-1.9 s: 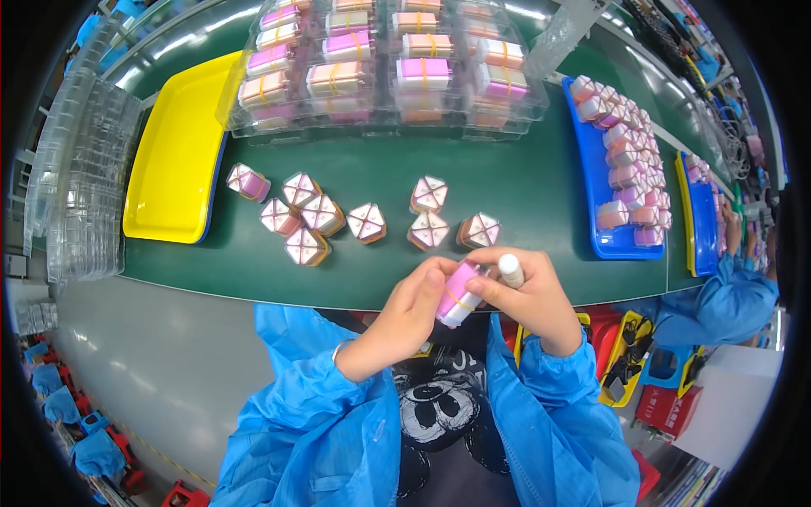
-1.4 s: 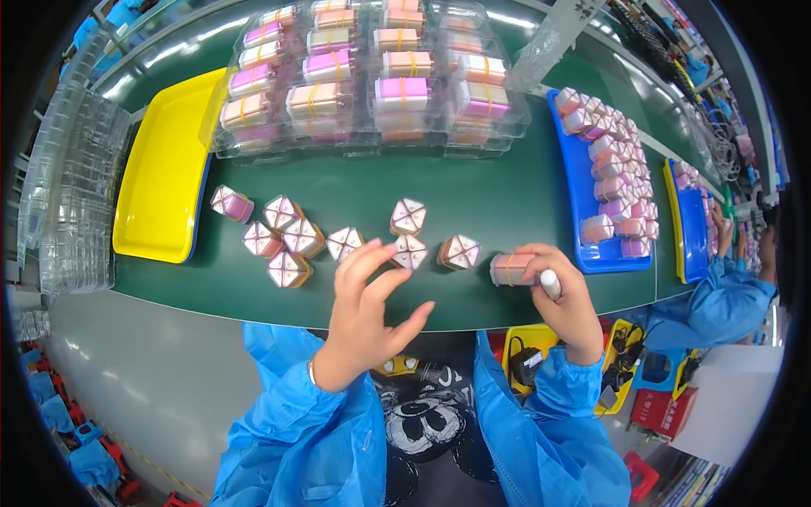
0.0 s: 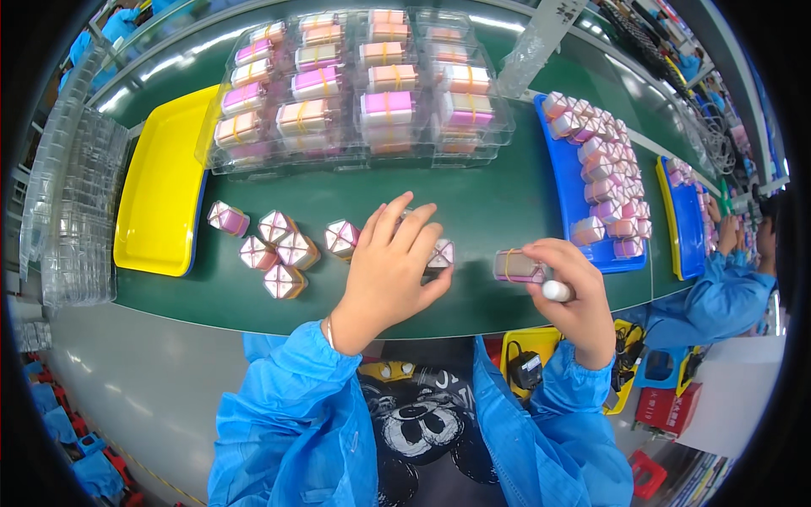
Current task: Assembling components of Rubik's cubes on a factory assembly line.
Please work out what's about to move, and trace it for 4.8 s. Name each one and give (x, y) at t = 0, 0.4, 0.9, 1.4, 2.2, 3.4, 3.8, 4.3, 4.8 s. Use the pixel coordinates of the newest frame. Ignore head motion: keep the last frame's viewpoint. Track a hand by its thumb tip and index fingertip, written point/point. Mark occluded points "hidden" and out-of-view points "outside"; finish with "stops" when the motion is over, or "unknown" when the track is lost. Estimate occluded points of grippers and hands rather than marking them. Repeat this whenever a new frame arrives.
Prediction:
metal tool with taped handle: (553, 289) (512, 293) (556, 54) (540, 38) (579, 157) (557, 152) (556, 152) (548, 145) (558, 147)
pink banded cube piece bundle: (518, 266) (498, 272) (504, 50) (458, 54) stops
bunch of three cube piece bundles: (428, 247) (429, 247) (438, 261) (408, 113) (439, 39) (432, 29) hidden hidden hidden
clear plastic compartment tray: (70, 120) (70, 120) (70, 120) (70, 120) (70, 120) (70, 120) (70, 120) (44, 150) (55, 130)
left hand: (441, 265)/(435, 235) (439, 261)/(437, 234) (448, 275)/(448, 249) (420, 134)/(405, 85) (427, 40)/(444, 29) (436, 23)/(431, 16) (451, 26)/(436, 17) unknown
right hand: (535, 291)/(530, 255) (504, 295)/(495, 266) (519, 49)/(522, 50) (506, 30)/(509, 36) (566, 129)/(553, 126) (539, 130)/(529, 130) (540, 130)/(529, 129) (543, 126)/(534, 126) (545, 128)/(536, 128)

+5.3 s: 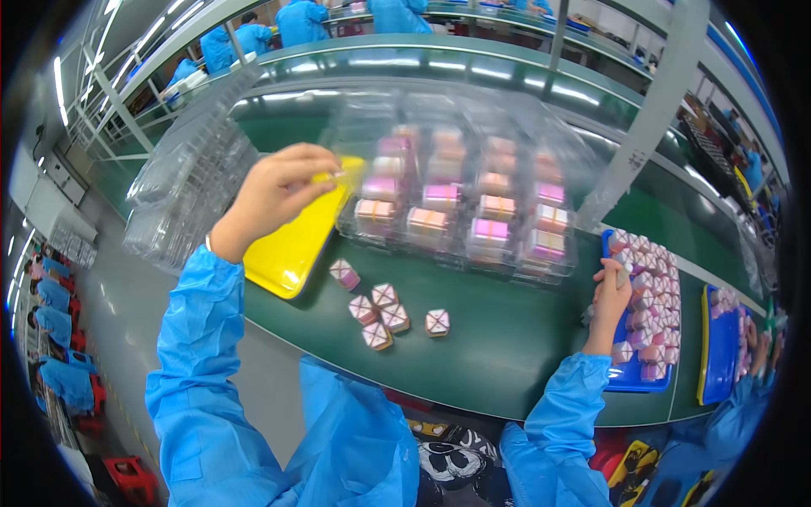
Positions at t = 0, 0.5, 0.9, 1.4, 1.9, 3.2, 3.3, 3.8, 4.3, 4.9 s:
metal tool with taped handle: (613, 284) (602, 280) (579, 267) (585, 271) (556, 313) (471, 288) (479, 290) (483, 290) (482, 289) (500, 282)
clear plastic compartment tray: (456, 152) (471, 181) stops
pink banded cube piece bundle: (343, 274) (343, 274) (343, 274) (343, 274) (343, 274) (438, 281) (447, 282) (453, 278) (453, 278) (459, 271)
bunch of four cube piece bundles: (379, 314) (379, 314) (379, 314) (379, 314) (379, 314) (366, 300) (341, 287) (390, 155) (395, 145) (397, 151)
left hand: (324, 187)/(328, 173) (344, 215)/(343, 209) (337, 181)/(340, 168) (415, 232)/(426, 182) (344, 285)/(330, 237) (384, 324)/(363, 277) (363, 312)/(329, 252) (373, 178)/(407, 141) (399, 137)/(412, 120) (390, 124)/(385, 99)
right hand: (609, 261)/(600, 260) (586, 260)/(593, 242) (563, 252)/(580, 229) (569, 254)/(584, 234) (519, 300)/(527, 270) (443, 285)/(456, 272) (453, 285)/(466, 271) (460, 285)/(473, 270) (460, 283)/(473, 269) (472, 275)/(484, 262)

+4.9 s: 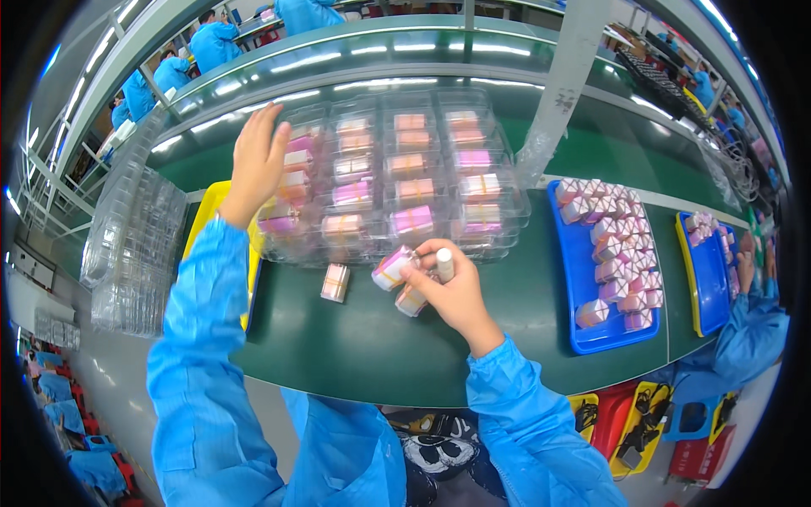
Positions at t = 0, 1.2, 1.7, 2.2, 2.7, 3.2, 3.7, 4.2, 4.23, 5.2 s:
metal tool with taped handle: (438, 270) (422, 146) (499, 262) (649, 318) (602, 320) (595, 278) (611, 253) (602, 248) stops
pink banded cube piece bundle: (394, 267) (412, 220) stops
orange-white banded cube piece bundle: (336, 283) (336, 283) (336, 283) (351, 200) (347, 204) stops
orange-white banded cube piece bundle: (592, 313) (592, 313) (592, 313) (592, 313) (581, 309) (457, 307) (443, 296) (446, 298) (445, 299) (453, 301)
left hand: (286, 136)/(279, 111) (277, 184)/(256, 157) (301, 113)/(301, 103) (350, 213)/(355, 180) (376, 255)/(367, 203) (462, 328)/(462, 282) (450, 311)/(447, 275) (449, 311)/(450, 281) (449, 310)/(450, 281) (460, 315)/(461, 285)
right hand: (405, 271)/(417, 252) (400, 157)/(421, 171) (470, 248)/(451, 243) (628, 301)/(634, 294) (568, 317)/(591, 298) (575, 272)/(596, 258) (595, 268)/(626, 238) (591, 264)/(612, 229) (591, 263)/(612, 229) (596, 257)/(618, 236)

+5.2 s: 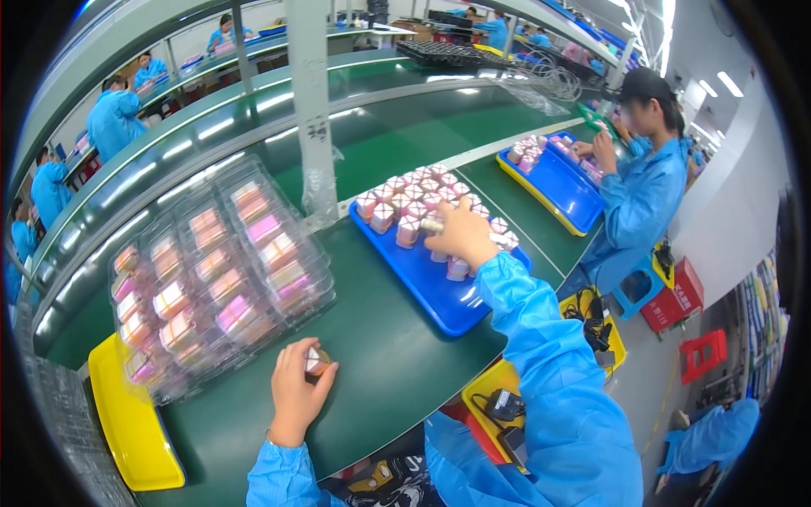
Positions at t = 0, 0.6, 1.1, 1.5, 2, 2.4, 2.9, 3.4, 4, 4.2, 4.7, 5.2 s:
metal tool with taped handle: (433, 226) (449, 215) (355, 337) (343, 346) (446, 240) (449, 265) (418, 245) (443, 263) (324, 418) (329, 395) (464, 263) (386, 300)
orange-white banded cube piece bundle: (316, 361) (295, 355) (269, 363) (255, 379) (265, 379) (275, 369) (269, 366) stops
pair of cube piece bundles: hidden (442, 213) (351, 331) (339, 340) stops
banded cube piece bundle: hidden hidden hidden hidden hidden hidden hidden (413, 259) (292, 421) (286, 411) (275, 388) (273, 389)
left hand: (332, 368)/(315, 343) (315, 357)/(291, 335) (291, 366)/(258, 343) (230, 373)/(251, 352) (263, 376)/(259, 354) (294, 378)/(260, 351) (238, 375)/(218, 364) (175, 356)/(158, 344) (319, 421)/(300, 391) (312, 413)/(287, 384) (308, 387)/(263, 368) (341, 412)/(334, 412)
right hand: (431, 243)/(443, 212) (441, 228)/(450, 202) (354, 344)/(350, 310) (348, 362)/(335, 316) (430, 233)/(435, 227) (440, 273)/(451, 244) (415, 261)/(423, 243) (415, 278)/(426, 252) (328, 417)/(305, 395) (337, 397)/(303, 374) (446, 259)/(449, 245) (384, 311)/(383, 270)

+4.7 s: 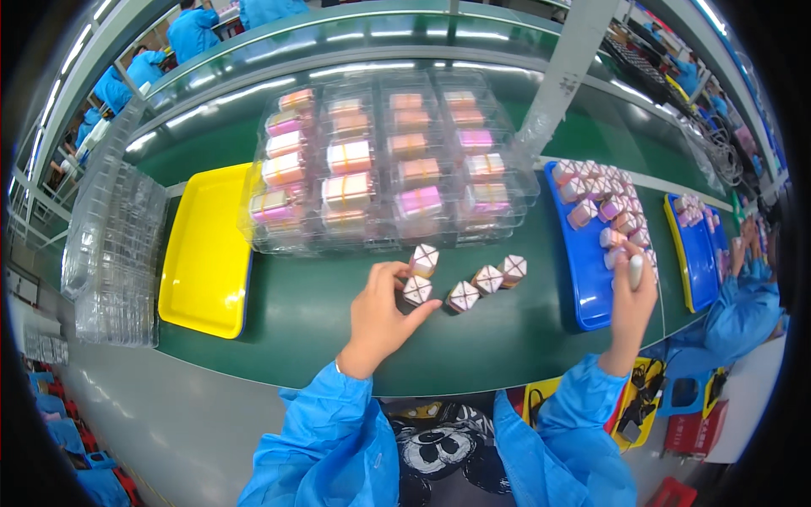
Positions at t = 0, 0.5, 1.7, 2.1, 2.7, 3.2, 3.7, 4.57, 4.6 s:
metal tool with taped handle: (635, 273) (554, 266) (542, 264) stops
pink banded cube piece bundle: hidden hidden hidden hidden (577, 194) (584, 209) (437, 362) (351, 294) (353, 294)
banded cube piece bundle: hidden hidden hidden hidden hidden hidden (455, 320) (336, 279) (337, 279)
pink and orange pair of cube piece bundles: hidden hidden hidden hidden hidden hidden (594, 236) (585, 228) (578, 231)
left hand: (435, 305)/(405, 265) (456, 343)/(456, 341) (434, 323)/(431, 321) (436, 324)/(432, 322) (454, 342)/(452, 341) (461, 342)/(457, 340) (441, 370)/(407, 310) (365, 308)/(332, 263) (365, 308)/(331, 263)
right hand: (617, 260)/(623, 250) (541, 273)/(559, 238) (552, 172)/(576, 154) (554, 165)/(576, 151) (572, 197)/(583, 172) (581, 214)/(594, 182) (465, 364)/(467, 294) (570, 240)/(581, 214) (562, 241)/(574, 215)

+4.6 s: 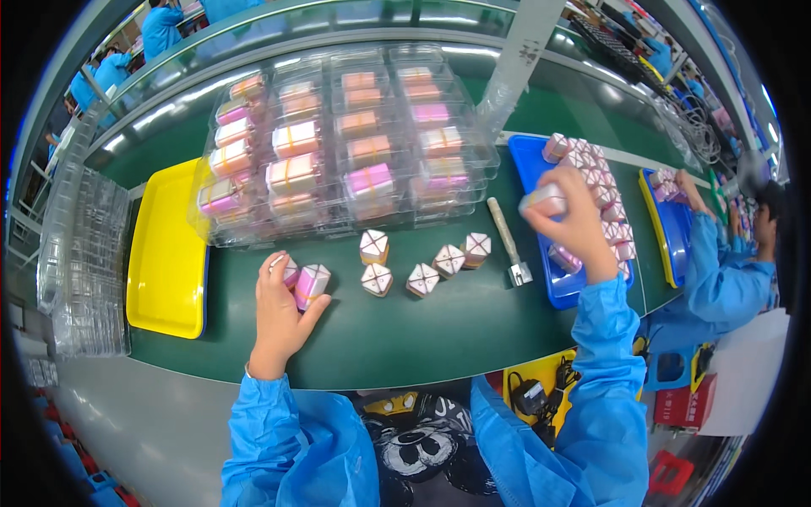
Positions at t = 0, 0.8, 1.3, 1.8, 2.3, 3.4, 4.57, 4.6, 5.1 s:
metal tool with taped handle: (508, 241) (508, 241) (508, 241) (508, 241) (508, 241) (508, 241) (537, 315) (537, 317) (517, 319)
pink banded cube piece bundle: (310, 285) (318, 291) (320, 289) (321, 289) (323, 282) (295, 296) (478, 336) (477, 334) (468, 331)
pink and orange pair of cube piece bundles: (544, 203) (470, 228) stops
bunch of cube piece bundles: hidden hidden (573, 156) (571, 157) (560, 150) (362, 307) stops
left hand: (324, 299)/(285, 254) (319, 304)/(304, 272) (318, 296)/(302, 270) (320, 298)/(305, 272) (336, 288)/(313, 266) (311, 307)/(273, 286) (492, 343)/(484, 311) (490, 341)/(482, 313) (488, 339)/(470, 306)
right hand: (527, 216)/(539, 187) (540, 173)/(550, 157) (554, 168)/(578, 145) (556, 164)/(578, 143) (557, 151)/(573, 123) (502, 244)/(514, 212) (534, 300)/(528, 275) (539, 303)/(532, 273) (541, 300)/(524, 316)

